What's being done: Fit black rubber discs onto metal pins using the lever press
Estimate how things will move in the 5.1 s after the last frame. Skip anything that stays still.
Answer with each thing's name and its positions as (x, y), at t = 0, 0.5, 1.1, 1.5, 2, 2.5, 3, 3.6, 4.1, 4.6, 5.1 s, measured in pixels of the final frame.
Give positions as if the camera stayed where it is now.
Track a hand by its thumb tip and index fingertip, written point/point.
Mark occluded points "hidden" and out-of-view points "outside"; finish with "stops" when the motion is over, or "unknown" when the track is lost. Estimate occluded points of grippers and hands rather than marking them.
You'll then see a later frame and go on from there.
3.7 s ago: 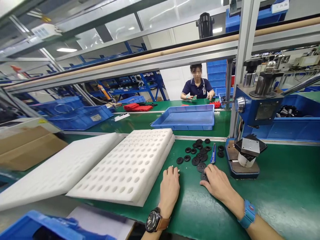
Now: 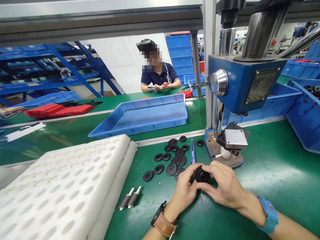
dark cylindrical pin with white shaft: hidden hidden (196, 174) (198, 175) (197, 175) hidden hidden (204, 137) (236, 123) stops
flat black rubber disc: (200, 174) (201, 174) (202, 172) (201, 174) (201, 174) (199, 178) (199, 178) (218, 143) (241, 134) stops
black rubber disc with raised hub: (202, 175) (204, 175) (205, 172) (202, 174) (201, 174) (200, 180) (202, 180) (229, 146) (250, 138) stops
press lever with red knob: (303, 41) (303, 41) (303, 41) (303, 41) (303, 41) (303, 41) (303, 41) (303, 41) (303, 41) outside outside
left hand: (202, 176)/(206, 169) (204, 177)/(206, 172) (198, 175)/(202, 171) (196, 177)/(201, 173) (195, 178)/(202, 176) (203, 177)/(207, 171) (204, 179)/(205, 170) (220, 135)/(210, 134) (251, 125)/(242, 129) (249, 125)/(240, 133) (249, 125)/(240, 134)
right hand: (199, 186)/(202, 173) (198, 183)/(204, 176) (203, 177)/(203, 171) (203, 179)/(205, 171) (203, 179)/(204, 169) (199, 189)/(198, 174) (201, 188)/(199, 173) (254, 205)/(237, 189) unknown

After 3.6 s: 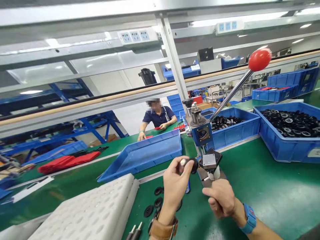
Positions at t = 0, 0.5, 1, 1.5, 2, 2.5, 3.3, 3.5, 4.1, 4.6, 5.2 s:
dark cylindrical pin with white shaft: (184, 164) (205, 151) stops
flat black rubber disc: (193, 166) (209, 158) (210, 158) (210, 157) hidden hidden hidden hidden hidden hidden hidden
black rubber disc with raised hub: (195, 167) (210, 159) (210, 159) (211, 159) hidden hidden hidden hidden hidden hidden hidden
press lever with red knob: (236, 89) (236, 89) (244, 109) (253, 130) (247, 128) (248, 133) (245, 139) (244, 138) (240, 135) (240, 142) (239, 143)
left hand: (191, 161)/(189, 161) (212, 151)/(210, 154) (212, 151)/(209, 157) (212, 151)/(209, 157) (212, 151)/(209, 159) (211, 151)/(208, 160) (211, 151)/(209, 160) (211, 151)/(210, 159) (211, 150)/(210, 157) (211, 151)/(212, 155) (211, 151)/(212, 154)
right hand: (211, 201)/(203, 194) (277, 89)/(280, 70) (273, 62)/(261, 74) (276, 125)/(271, 117) (272, 132)/(256, 129) (268, 143)/(259, 148) (266, 152)/(255, 150) (266, 150)/(255, 148) (256, 146)/(251, 145) (248, 157)/(251, 155) (245, 159)/(248, 158)

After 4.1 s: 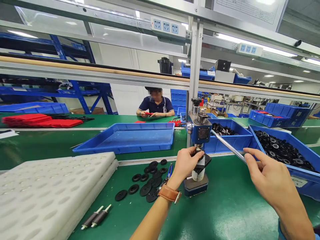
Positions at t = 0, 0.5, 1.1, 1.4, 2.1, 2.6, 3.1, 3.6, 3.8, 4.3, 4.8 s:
dark cylindrical pin with white shaft: (197, 151) (196, 154) (195, 153) (196, 153) (179, 166) (164, 182) (167, 187) (169, 185) stops
flat black rubber disc: hidden hidden hidden hidden (184, 165) (162, 181) (165, 184) (167, 184) stops
black rubber disc with raised hub: hidden hidden hidden hidden (186, 165) (162, 181) (166, 185) (169, 184) stops
press lever with red knob: (231, 147) (229, 153) (227, 154) (227, 153) (247, 135) (240, 115) stops
left hand: (203, 152)/(200, 159) (203, 153)/(202, 158) (203, 153)/(202, 156) (203, 153)/(202, 155) (183, 157)/(185, 161) (164, 174)/(166, 177) (167, 175)/(169, 181) (167, 173)/(169, 180) (169, 173)/(171, 180) stops
right hand: (246, 158)/(241, 156) (237, 166)/(238, 166) (233, 168)/(235, 168) (233, 168)/(235, 168) (267, 155)/(287, 137) (168, 190)/(164, 173) (170, 194)/(168, 177) (171, 189)/(167, 183) (171, 189)/(169, 187) (170, 189)/(168, 183) (171, 188)/(171, 188)

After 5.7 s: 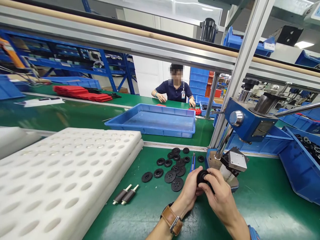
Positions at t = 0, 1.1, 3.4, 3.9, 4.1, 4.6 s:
dark cylindrical pin with white shaft: (129, 195) (129, 195) (129, 195) (134, 193) (135, 192) (137, 195)
flat black rubber disc: (177, 184) (177, 184) (177, 184) (180, 186) (177, 191) (181, 184)
left hand: (203, 166)/(201, 175) (203, 166)/(201, 169) (159, 150)/(161, 155) (137, 189)/(138, 186) (133, 197)/(136, 193) (130, 199)/(136, 198)
right hand: (205, 183)/(202, 181) (206, 185)/(210, 165) (201, 194)/(195, 185) (177, 197)/(174, 189) (178, 196)/(177, 193) (184, 184)/(181, 191)

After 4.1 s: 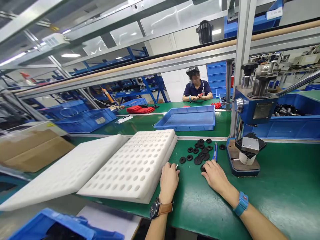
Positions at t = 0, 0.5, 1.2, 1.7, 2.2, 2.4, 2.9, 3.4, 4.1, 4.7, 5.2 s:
dark cylindrical pin with white shaft: (177, 167) (178, 169) (176, 165) (207, 157) (204, 158) (203, 158) (203, 158) (202, 158) (202, 157) (198, 152) (183, 147)
flat black rubber disc: (203, 169) (206, 164) (206, 163) (213, 154) (212, 154) (210, 155) (211, 155) (207, 156) (207, 155) (202, 151) (186, 146)
left hand: (176, 170)/(177, 168) (174, 171)/(178, 171) (177, 167)/(178, 168) (211, 158)/(211, 157) (208, 158)/(207, 157) (207, 158)/(207, 157) (209, 158)/(208, 159) (207, 160)/(206, 154) (209, 160)/(209, 157) (204, 154)/(203, 151) (190, 146)/(189, 145)
right hand: (204, 172)/(203, 170) (207, 164)/(206, 169) (208, 161)/(206, 165) (215, 154)/(211, 153) (214, 157)/(211, 151) (213, 158)/(211, 152) (214, 158)/(211, 152) (213, 161)/(205, 153) (211, 162)/(206, 154) (215, 159)/(213, 150) (202, 171)/(200, 155)

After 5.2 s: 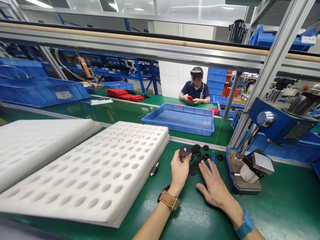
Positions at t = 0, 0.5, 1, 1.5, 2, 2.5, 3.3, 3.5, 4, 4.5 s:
dark cylindrical pin with white shaft: (184, 153) (180, 153) (182, 153) (191, 157) (206, 172) hidden hidden hidden hidden hidden
flat black rubber disc: (185, 151) (180, 151) (183, 150) (193, 155) (210, 172) (212, 175) stops
black rubber disc with raised hub: hidden hidden hidden (208, 162) (213, 173) (213, 177) stops
left hand: (191, 152)/(188, 151) (187, 150)/(184, 149) (189, 151)/(187, 150) (197, 157)/(195, 154) (207, 175)/(213, 170) (209, 180)/(213, 176) (213, 178)/(209, 179) (213, 178)/(209, 179) (210, 180)/(210, 179) (209, 180)/(210, 178)
right hand: (198, 185)/(199, 164) (201, 181)/(200, 165) (211, 166)/(210, 154) (209, 164)/(205, 157) (211, 179)/(213, 168) (210, 180)/(214, 172) stops

